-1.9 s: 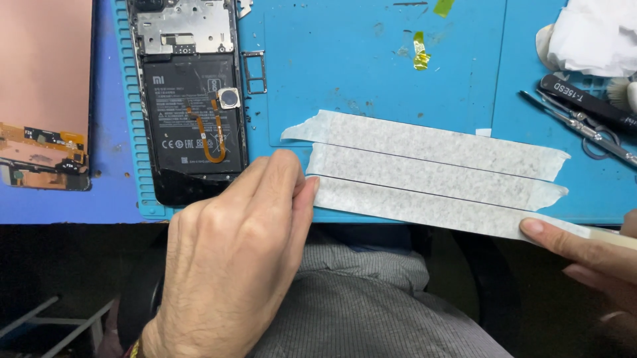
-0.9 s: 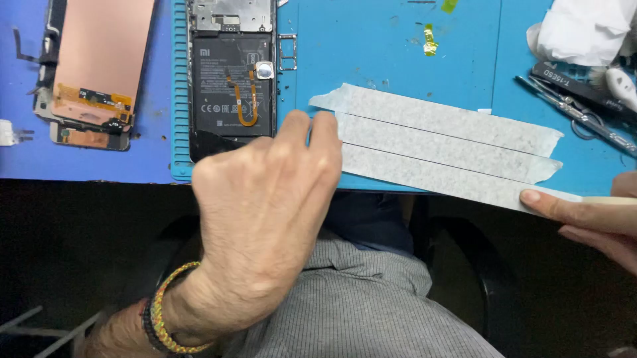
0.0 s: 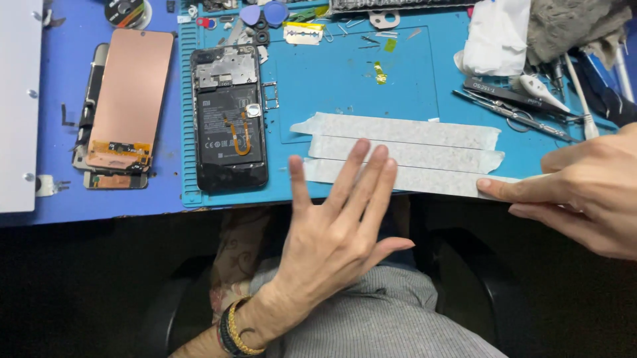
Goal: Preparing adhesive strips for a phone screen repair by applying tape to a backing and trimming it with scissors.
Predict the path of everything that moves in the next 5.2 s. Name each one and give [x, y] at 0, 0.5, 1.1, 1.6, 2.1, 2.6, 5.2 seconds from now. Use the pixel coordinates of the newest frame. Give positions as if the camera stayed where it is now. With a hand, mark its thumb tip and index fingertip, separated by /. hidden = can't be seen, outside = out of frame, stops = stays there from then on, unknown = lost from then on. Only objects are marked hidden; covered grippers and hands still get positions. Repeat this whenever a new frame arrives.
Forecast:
phone screen panel covered in masking tape: [400, 155] [400, 155] [400, 155] [400, 155] [400, 155] [400, 155] [413, 150]
left hand: [412, 243]/[387, 164] [470, 256]/[472, 174] [422, 230]/[401, 162] [500, 238]/[496, 176] [507, 176]/[501, 177] [496, 182]/[497, 182] [417, 201]/[451, 105]
right hand: [516, 211]/[474, 183] [512, 211]/[481, 185] [510, 207]/[493, 179] [500, 197]/[531, 175] [536, 184]/[529, 185] [518, 194]/[524, 219] unknown

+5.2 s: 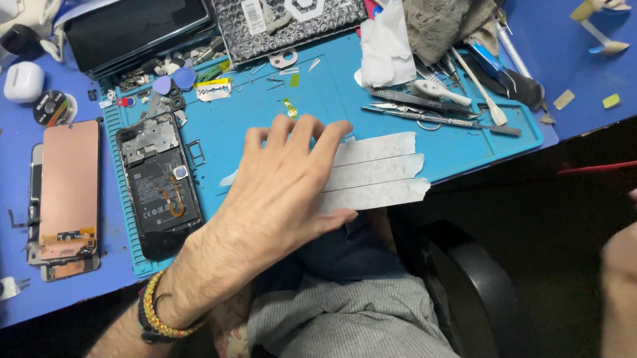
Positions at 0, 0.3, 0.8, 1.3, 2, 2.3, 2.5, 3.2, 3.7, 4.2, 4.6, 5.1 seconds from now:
phone screen panel covered in masking tape: [333, 175] [338, 178] [313, 203] [234, 250] [303, 244] [309, 224] [317, 229] [332, 217] [333, 218] [332, 226] [330, 225] [323, 232]
small metal scissors: [426, 117] [426, 117] [426, 117] [426, 117] [426, 117] [426, 117] [426, 117] [426, 117] [439, 102] [403, 161] [403, 161] [402, 181]
metal scalpel: [423, 117] [423, 117] [423, 117] [423, 117] [423, 117] [423, 117] [423, 117] [423, 117] [390, 92] [364, 86] stops
black tweezers: [423, 102] [423, 102] [423, 102] [423, 102] [423, 102] [423, 102] [423, 102] [423, 102] [420, 101] [378, 100] stops
left hand: [349, 222]/[345, 131] [346, 222]/[352, 132] [323, 232]/[144, 174] [233, 262]/[184, 191] [273, 203]/[289, 154] [253, 176]/[272, 137] [265, 181]/[278, 149] [276, 193]/[294, 158] [273, 195]/[284, 152] [280, 178]/[299, 151] [278, 168]/[317, 147] [281, 172]/[293, 178]

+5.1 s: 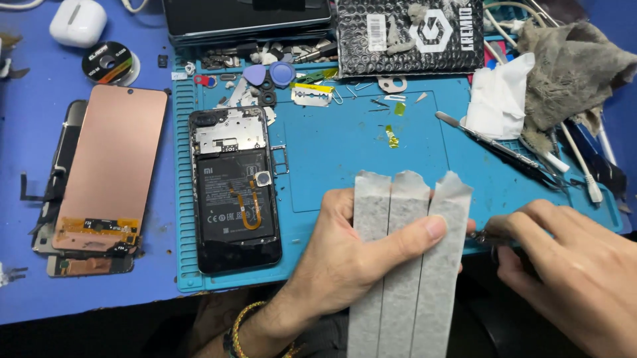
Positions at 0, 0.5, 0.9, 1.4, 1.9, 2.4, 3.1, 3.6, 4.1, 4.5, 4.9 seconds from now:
phone screen panel covered in masking tape: [403, 278] [404, 272] [410, 258] [409, 256] [411, 257] [412, 260] [416, 258] [416, 260] [414, 263] [415, 268] [415, 269]
small metal scissors: [486, 239] [538, 230] [500, 248] [518, 214] [495, 216] [494, 221] [493, 220] [504, 213] [513, 220] [517, 213] [515, 220]
left hand: [442, 225]/[441, 230] [426, 198]/[442, 206] [433, 208]/[452, 198] [439, 211]/[455, 202] [440, 217]/[462, 209] [445, 222]/[460, 213] [449, 225]/[464, 216] [449, 223]/[468, 217] [451, 229]/[469, 226] [452, 235]/[465, 234] [453, 232]/[469, 228]
right hand: [511, 240]/[493, 229] [490, 263]/[509, 238] [449, 268]/[480, 254] [491, 254]/[492, 217] [465, 263]/[475, 218] [462, 264]/[487, 209] [462, 264]/[495, 214] [483, 255]/[472, 206] [499, 278]/[494, 215] [497, 275]/[496, 186] [497, 288]/[498, 199]

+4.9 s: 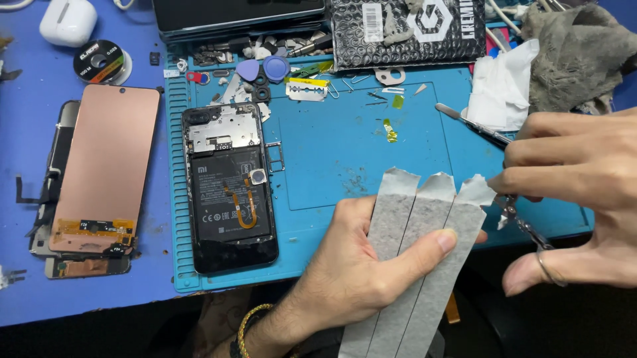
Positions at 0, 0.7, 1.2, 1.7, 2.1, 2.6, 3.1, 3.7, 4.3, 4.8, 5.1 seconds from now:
small metal scissors: [520, 219] [500, 215] [507, 204] [505, 213] [508, 214] [512, 210] [503, 217] [497, 215] [489, 218] [491, 213] [492, 202]
left hand: [451, 236]/[469, 230] [453, 236]/[470, 228] [450, 229]/[471, 221] [452, 234]/[464, 231] [450, 234]/[468, 226] [452, 236]/[463, 230] [455, 240]/[468, 226] [452, 235]/[465, 223] [457, 238]/[446, 248] [456, 239]/[449, 238] [457, 237]/[447, 238]
right hand: [500, 289]/[501, 197] [485, 279]/[500, 199] [514, 256]/[471, 177] [497, 272]/[460, 181] [506, 267]/[466, 183] [512, 262]/[464, 185] [492, 276]/[472, 194] [488, 270]/[466, 193] [474, 282]/[454, 194] [489, 271]/[461, 188] [498, 245]/[470, 183]

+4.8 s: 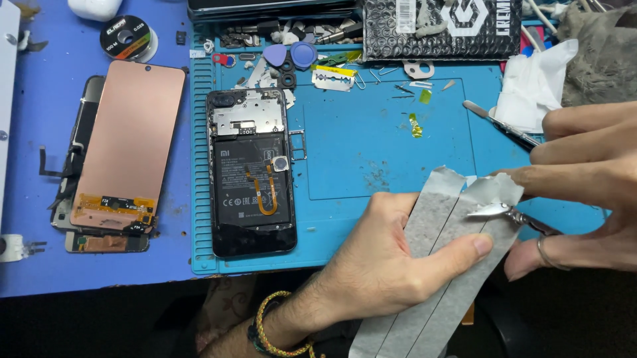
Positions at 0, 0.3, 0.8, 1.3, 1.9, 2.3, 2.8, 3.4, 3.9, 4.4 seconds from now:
phone screen panel covered in masking tape: [435, 275] [435, 271] [437, 276] [434, 270] [436, 279] [434, 276] [437, 283] [439, 281] [434, 295] [429, 300]
small metal scissors: [516, 216] [517, 205] [509, 214] [501, 202] [495, 209] [494, 204] [497, 217] [503, 208] [500, 219] [497, 213]
scrap of masking tape: hidden hidden hidden hidden hidden hidden hidden [467, 181] [470, 194] [468, 195]
left hand: [484, 239]/[476, 239] [486, 238]/[473, 239] [486, 240]/[474, 243] [482, 233]/[470, 231] [485, 238]/[471, 242] [485, 235]/[463, 244] [487, 246]/[472, 255] [491, 252]/[470, 252] [494, 264]/[486, 259] [495, 273]/[484, 263]
right hand: [510, 274]/[486, 189] [520, 249]/[495, 184] [494, 275]/[479, 187] [501, 258]/[478, 186] [485, 269]/[489, 194] [493, 262]/[482, 200] [477, 277]/[525, 208] [498, 260]/[508, 214] [496, 285]/[511, 216] [498, 281]/[516, 218]

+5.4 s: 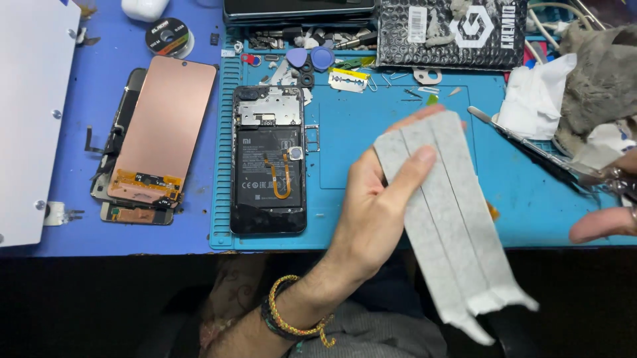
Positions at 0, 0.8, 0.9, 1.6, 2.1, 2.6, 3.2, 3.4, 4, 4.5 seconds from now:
phone screen panel covered in masking tape: [448, 217] [427, 187] [427, 187] [427, 187] [427, 187] [427, 187] [427, 187] [427, 187] [415, 208] [421, 207]
small metal scissors: hidden [469, 232] [477, 231] [554, 158] [554, 158] [554, 158] [554, 158] [554, 158] [554, 158] hidden
scrap of masking tape: hidden [438, 211] [450, 212] [451, 253] [452, 290] [454, 290] [480, 290] [497, 203] [528, 164] [439, 131]
left hand: [434, 153]/[449, 119] [467, 235]/[466, 188] [467, 218]/[477, 201] [449, 326]/[451, 315] [449, 298]/[443, 295] [480, 300]/[430, 343] [469, 273]/[484, 275] [442, 235]/[458, 226] [426, 295]/[485, 173] [422, 232]/[415, 161]

